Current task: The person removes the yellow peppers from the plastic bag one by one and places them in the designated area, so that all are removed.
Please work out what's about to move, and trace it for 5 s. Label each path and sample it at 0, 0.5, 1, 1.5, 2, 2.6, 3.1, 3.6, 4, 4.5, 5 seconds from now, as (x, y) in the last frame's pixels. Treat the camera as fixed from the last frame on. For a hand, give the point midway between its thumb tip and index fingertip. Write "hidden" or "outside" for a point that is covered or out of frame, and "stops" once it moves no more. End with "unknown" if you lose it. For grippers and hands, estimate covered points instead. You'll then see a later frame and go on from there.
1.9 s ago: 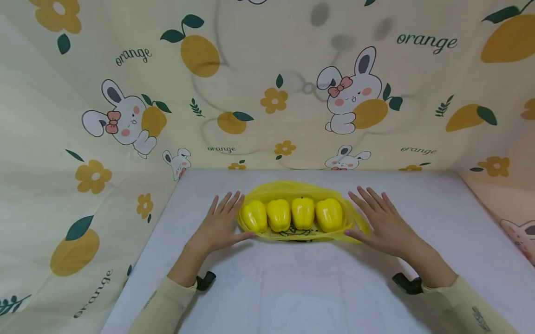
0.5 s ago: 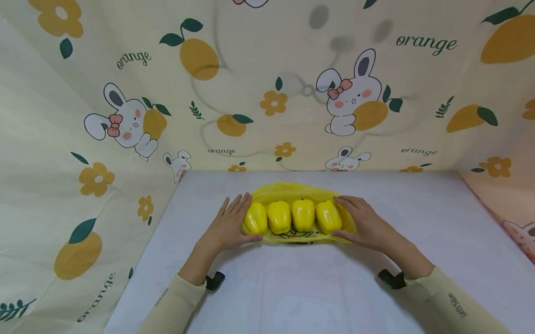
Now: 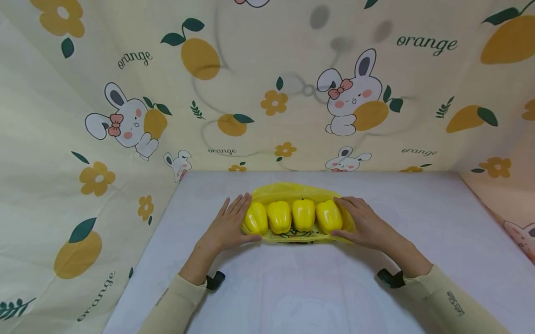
yellow bell pepper: (329, 216) (329, 216) (329, 216) (331, 215) (334, 213) (338, 209) (344, 206) (356, 202) (367, 200) (372, 202) (373, 205)
right hand: (338, 217) (337, 217) (337, 217) (338, 216) (341, 214) (346, 211) (353, 208) (365, 205) (376, 204) (381, 205) (381, 206)

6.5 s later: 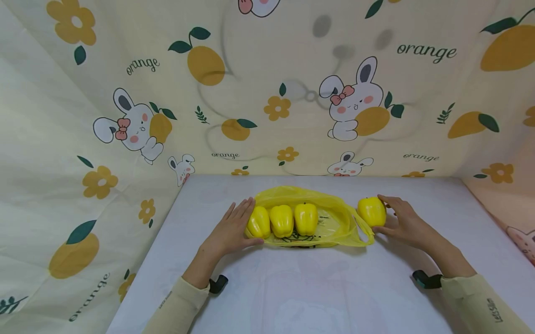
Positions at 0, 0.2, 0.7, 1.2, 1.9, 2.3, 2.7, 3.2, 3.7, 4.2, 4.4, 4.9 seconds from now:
right hand: (378, 213) (378, 213) (380, 211) (376, 208) (358, 208) (349, 212) (339, 216) (329, 217) (322, 217) (316, 221) (315, 221) unknown

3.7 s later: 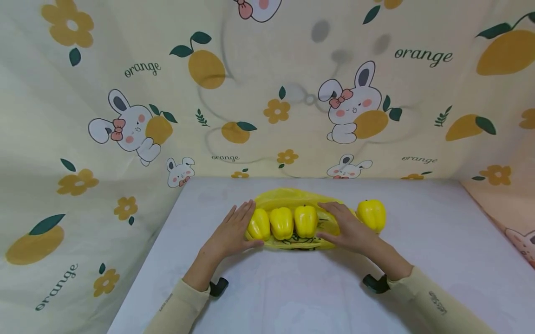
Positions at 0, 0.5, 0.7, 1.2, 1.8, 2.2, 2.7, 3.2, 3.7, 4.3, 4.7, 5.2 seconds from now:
yellow bell pepper: (305, 221) (305, 221) (305, 221) (305, 221) (304, 221) (306, 221) (310, 218) (318, 213) (332, 209) (350, 205) (361, 206) (373, 206)

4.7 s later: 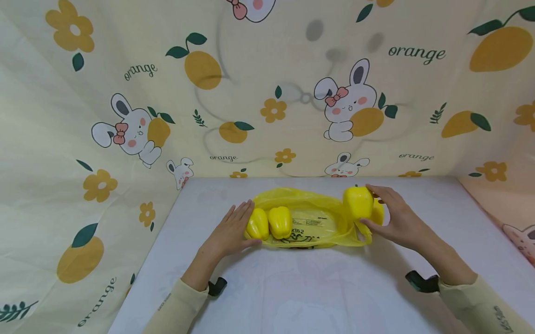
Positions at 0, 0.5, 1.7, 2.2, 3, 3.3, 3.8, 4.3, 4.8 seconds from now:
yellow bell pepper: (359, 202) (370, 203) (397, 199) (400, 204) (397, 211) stops
right hand: (367, 205) (379, 206) (408, 202) (411, 206) (406, 212) (404, 212) (404, 214) (404, 214) (404, 210)

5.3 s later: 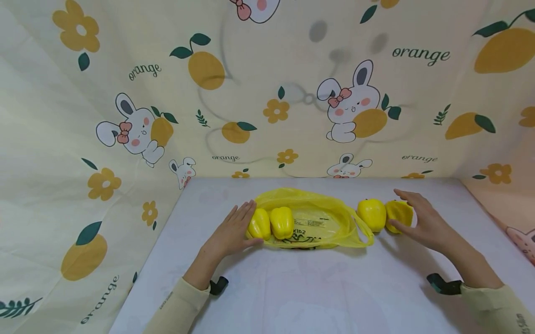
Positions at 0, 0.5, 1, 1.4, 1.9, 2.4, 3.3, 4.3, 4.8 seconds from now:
right hand: (395, 208) (375, 207) (358, 208) (343, 211) (328, 214) (314, 216) (297, 220) (290, 219) (290, 220)

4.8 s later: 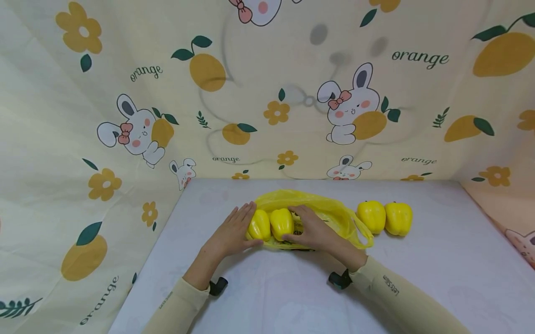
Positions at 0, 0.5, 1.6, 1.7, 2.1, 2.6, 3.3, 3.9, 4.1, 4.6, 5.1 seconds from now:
yellow bell pepper: (282, 224) (282, 224) (293, 220) (296, 220) (304, 215) (318, 209) (338, 205) (357, 204) (363, 204) (376, 202) (389, 202)
right hand: (290, 222) (290, 222) (302, 221) (305, 220) (315, 216) (327, 210) (347, 206) (368, 204) (374, 204) (387, 204) (400, 203)

